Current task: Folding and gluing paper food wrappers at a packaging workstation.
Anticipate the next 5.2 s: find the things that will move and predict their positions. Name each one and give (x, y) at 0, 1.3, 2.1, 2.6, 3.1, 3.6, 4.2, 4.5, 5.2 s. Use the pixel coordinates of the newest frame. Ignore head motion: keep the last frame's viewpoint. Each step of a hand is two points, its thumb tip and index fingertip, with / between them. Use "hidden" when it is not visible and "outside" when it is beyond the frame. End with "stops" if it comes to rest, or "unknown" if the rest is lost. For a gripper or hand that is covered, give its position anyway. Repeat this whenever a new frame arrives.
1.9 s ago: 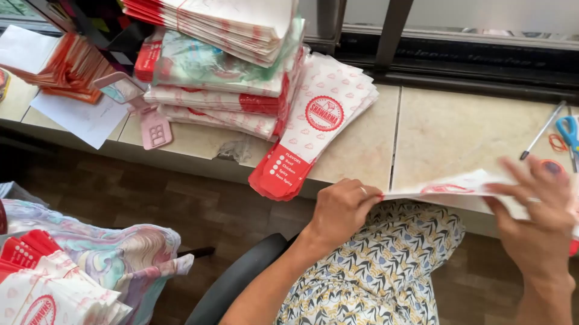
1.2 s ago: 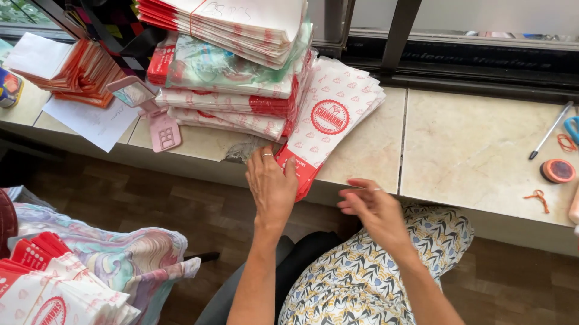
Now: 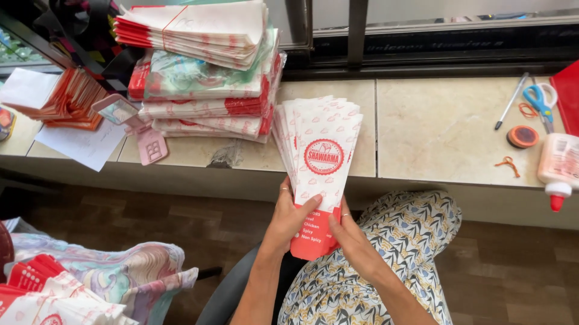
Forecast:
stack of folded red-and-white shawarma wrappers: (318, 176) (350, 195) (446, 80) (436, 60) (439, 69) (449, 47) (462, 25) (464, 13) (464, 40)
left hand: (320, 196)/(297, 178) (349, 198)/(335, 189) (437, 110)/(410, 39) (443, 83)/(411, 32) (447, 92)/(416, 15) (454, 87)/outside (467, 79)/outside (461, 72)/outside (468, 82)/outside
right hand: (329, 215)/(332, 188) (377, 193)/(389, 170) (395, 130)/(417, 92) (409, 99)/(453, 51) (406, 118)/(454, 56) (461, 90)/(497, 8) (475, 68)/outside (378, 63)/outside (476, 81)/outside

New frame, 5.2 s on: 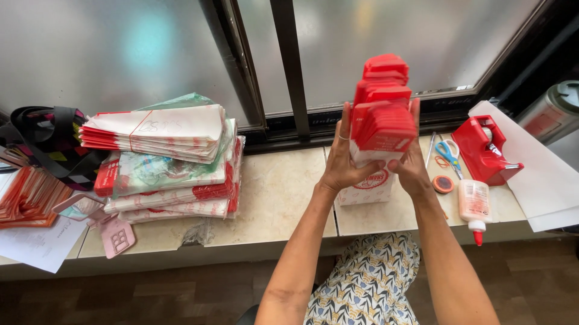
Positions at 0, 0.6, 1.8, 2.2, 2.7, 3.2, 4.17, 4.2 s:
stack of folded red-and-white shawarma wrappers: (378, 134) (381, 142) (381, 147) (382, 146) (386, 150) (390, 153) (389, 163) (389, 164)
left hand: (387, 166)/(347, 107) (387, 183)/(353, 115) (386, 187)/(347, 118) (390, 192)/(347, 122) (391, 192)/(350, 121) (394, 198)/(354, 121) (397, 192)/(366, 132) (395, 191)/(367, 134)
right hand: (390, 171)/(416, 101) (368, 186)/(382, 138) (380, 178)/(418, 82) (381, 175)/(398, 63) (467, 180)/(481, 94) (425, 207)/(435, 129) (393, 186)/(381, 173) (391, 184)/(381, 167)

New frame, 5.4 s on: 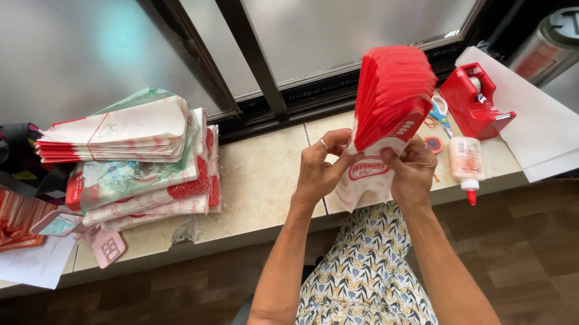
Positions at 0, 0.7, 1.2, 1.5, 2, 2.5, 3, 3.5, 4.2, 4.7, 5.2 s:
stack of folded red-and-white shawarma wrappers: (384, 126) (372, 132) (382, 148) (340, 160) (351, 189) (379, 209) (374, 224) (357, 215) (377, 219) (365, 205) (370, 235)
orange rubber band: (427, 172) (427, 172) (428, 171) (429, 170) (410, 170) (415, 190) (420, 211) (494, 173) (399, 158) (400, 174) (413, 179)
left hand: (363, 156)/(356, 134) (377, 163)/(355, 128) (380, 170)/(372, 140) (340, 162)/(334, 147) (346, 189)/(343, 172) (375, 204)/(376, 188) (366, 219)/(374, 203) (355, 209)/(357, 195) (376, 220)/(391, 190) (348, 212)/(361, 208) (351, 244)/(366, 253)
right hand: (384, 150)/(395, 141) (378, 167)/(373, 131) (390, 157)/(398, 151) (430, 160)/(435, 151) (408, 165)/(408, 165) (378, 197)/(374, 181) (409, 195)/(396, 175) (477, 190)/(495, 164) (390, 204)/(387, 182) (407, 207)/(420, 158) (428, 232)/(411, 174)

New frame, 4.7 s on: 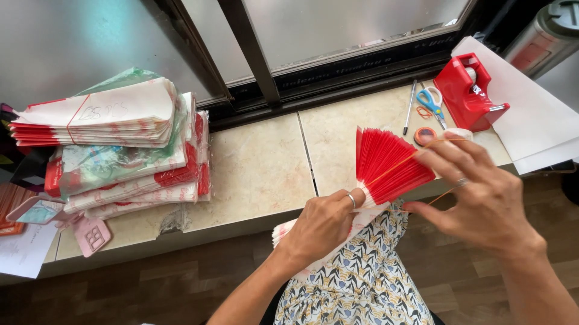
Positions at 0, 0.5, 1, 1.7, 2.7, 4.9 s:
stack of folded red-and-white shawarma wrappers: (360, 199) (368, 230) (387, 235) (359, 192) (331, 226) (205, 227)
orange rubber band: (398, 167) (411, 172) (395, 197) (354, 207) (348, 235) hidden
left hand: (343, 206)/(356, 202) (345, 238)/(361, 247) (356, 243)/(356, 258) (345, 199)/(326, 199) (303, 267)/(288, 213) outside/(135, 293)
right hand: (403, 201)/(419, 151) (424, 227)/(410, 166) (443, 268)/(415, 178) (384, 240)/(390, 233) (349, 215)/(353, 212) (334, 237)/(336, 235)

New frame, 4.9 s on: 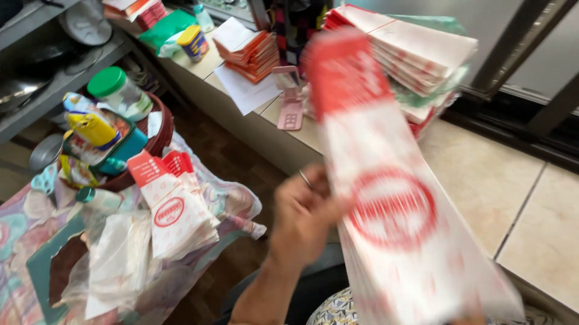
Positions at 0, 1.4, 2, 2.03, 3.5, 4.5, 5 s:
stack of folded red-and-white shawarma wrappers: (385, 176) (431, 57) stops
stack of flat red-and-white shawarma wrappers: (170, 206) (170, 206) (178, 217) (179, 216) (506, 271) (528, 304) (516, 309)
orange rubber band: hidden hidden hidden hidden (499, 285) (519, 301) outside
left hand: (354, 201)/(352, 173) (189, 138)/(173, 141) (187, 193)/(146, 197) (187, 194)/(144, 197) (536, 311)/(495, 224) (508, 309)/(492, 291) (531, 304)/(523, 297)
right hand: (438, 289)/(438, 290) (455, 297)/(450, 290) (460, 303)/(456, 291) (460, 303)/(456, 291) outside/(483, 291) (540, 317)/(556, 313) outside

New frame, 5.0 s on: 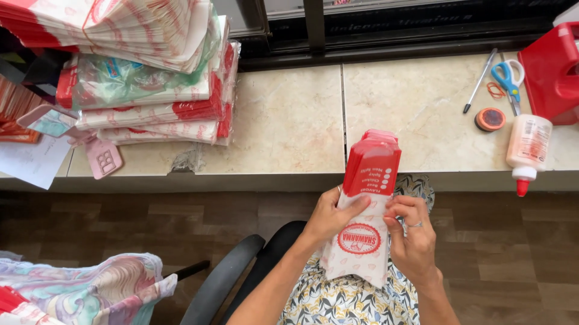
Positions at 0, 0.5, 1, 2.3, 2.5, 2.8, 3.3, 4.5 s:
stack of flat red-and-white shawarma wrappers: (365, 209) (390, 240) (364, 232) (363, 149) (366, 109) (366, 76) (370, 82) (371, 75)
orange rubber band: (385, 209) (438, 152) (497, 88) (500, 105) stops
left hand: (368, 201)/(367, 195) (388, 258)/(389, 215) (367, 239)/(360, 203) (292, 128)/(276, 121) (295, 99)/(282, 96) (303, 77)/(291, 79) (334, 106)/(338, 53) (357, 151)/(358, 143)
right hand: (390, 217)/(391, 214) (512, 169)/(511, 181) (504, 87)/(512, 82) (425, 159)/(414, 138) (430, 112)/(423, 87) (421, 66)/(417, 50) (415, 73)/(411, 57) (528, 148)/(559, 147)

